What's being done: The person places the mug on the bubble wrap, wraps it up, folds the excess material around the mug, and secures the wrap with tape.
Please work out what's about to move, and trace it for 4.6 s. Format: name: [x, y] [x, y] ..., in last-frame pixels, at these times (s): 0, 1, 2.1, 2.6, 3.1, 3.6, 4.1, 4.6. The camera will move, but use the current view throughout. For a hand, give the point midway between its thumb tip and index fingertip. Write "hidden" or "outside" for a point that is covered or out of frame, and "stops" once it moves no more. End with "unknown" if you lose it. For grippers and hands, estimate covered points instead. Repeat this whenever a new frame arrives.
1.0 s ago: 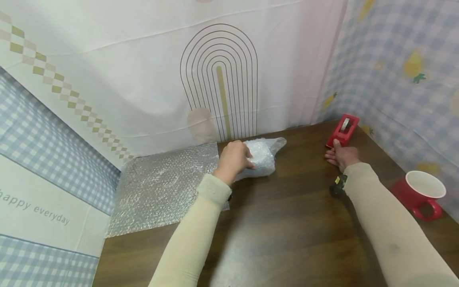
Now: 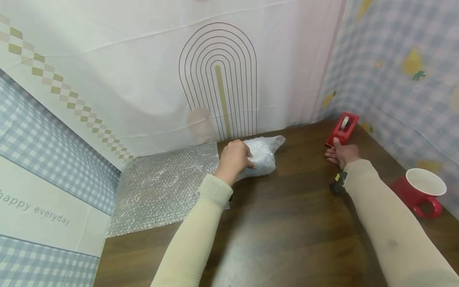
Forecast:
right hand: [333, 143] [310, 144] [256, 147] [256, 148] [258, 148] [257, 148] [260, 147] [268, 150]

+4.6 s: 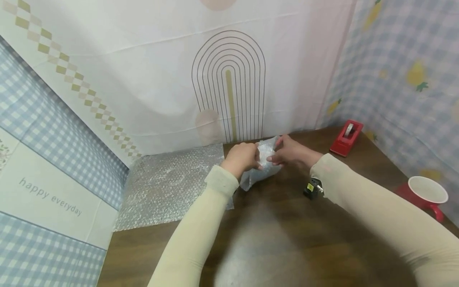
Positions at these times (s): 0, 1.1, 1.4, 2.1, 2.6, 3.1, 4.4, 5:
bubble-wrapped bundle: [264, 163] [264, 162] [264, 162] [264, 158] [277, 152] [284, 149] [292, 142] [302, 137]
left hand: [261, 166] [261, 166] [261, 167] [261, 163] [275, 158] [255, 150] [229, 169] [219, 171]
right hand: [274, 153] [274, 163] [278, 169] [264, 161] [278, 156] [290, 150] [294, 138] [305, 133]

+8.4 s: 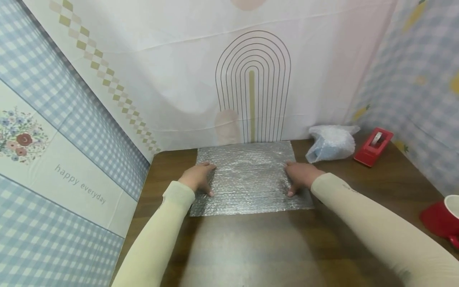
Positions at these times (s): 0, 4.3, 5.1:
red mug: [443, 218] [395, 199] [369, 189]
right hand: [288, 182] [398, 191] [371, 182]

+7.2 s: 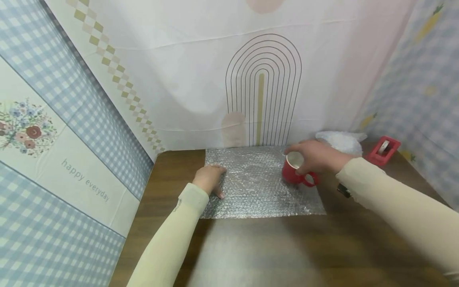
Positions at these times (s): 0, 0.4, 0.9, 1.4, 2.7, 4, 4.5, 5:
red mug: [294, 169] [280, 169] [266, 167] [258, 168] stops
left hand: [226, 183] [226, 183] [226, 183] [226, 182] [226, 183] [257, 156] stops
right hand: [293, 164] [278, 164] [264, 162] [255, 163] [256, 161] [257, 159] [267, 155] unknown

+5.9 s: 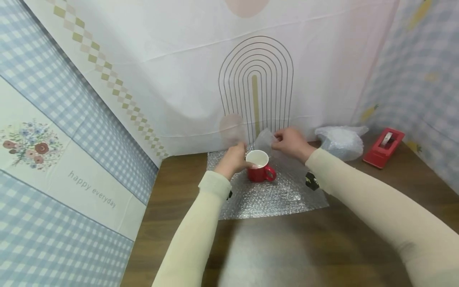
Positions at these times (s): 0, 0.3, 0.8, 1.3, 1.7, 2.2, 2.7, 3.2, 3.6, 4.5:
bubble wrap sheet: [268, 186] [267, 187] [267, 186] [265, 187] [258, 187] [258, 187] [258, 186] [258, 186] [260, 185] [271, 181]
left hand: [253, 157] [253, 152] [253, 159] [253, 161] [215, 175] [212, 198] [211, 192] [211, 190] [216, 183] [251, 157]
right hand: [275, 145] [263, 153] [263, 157] [260, 160] [259, 160] [258, 161] [258, 159] stops

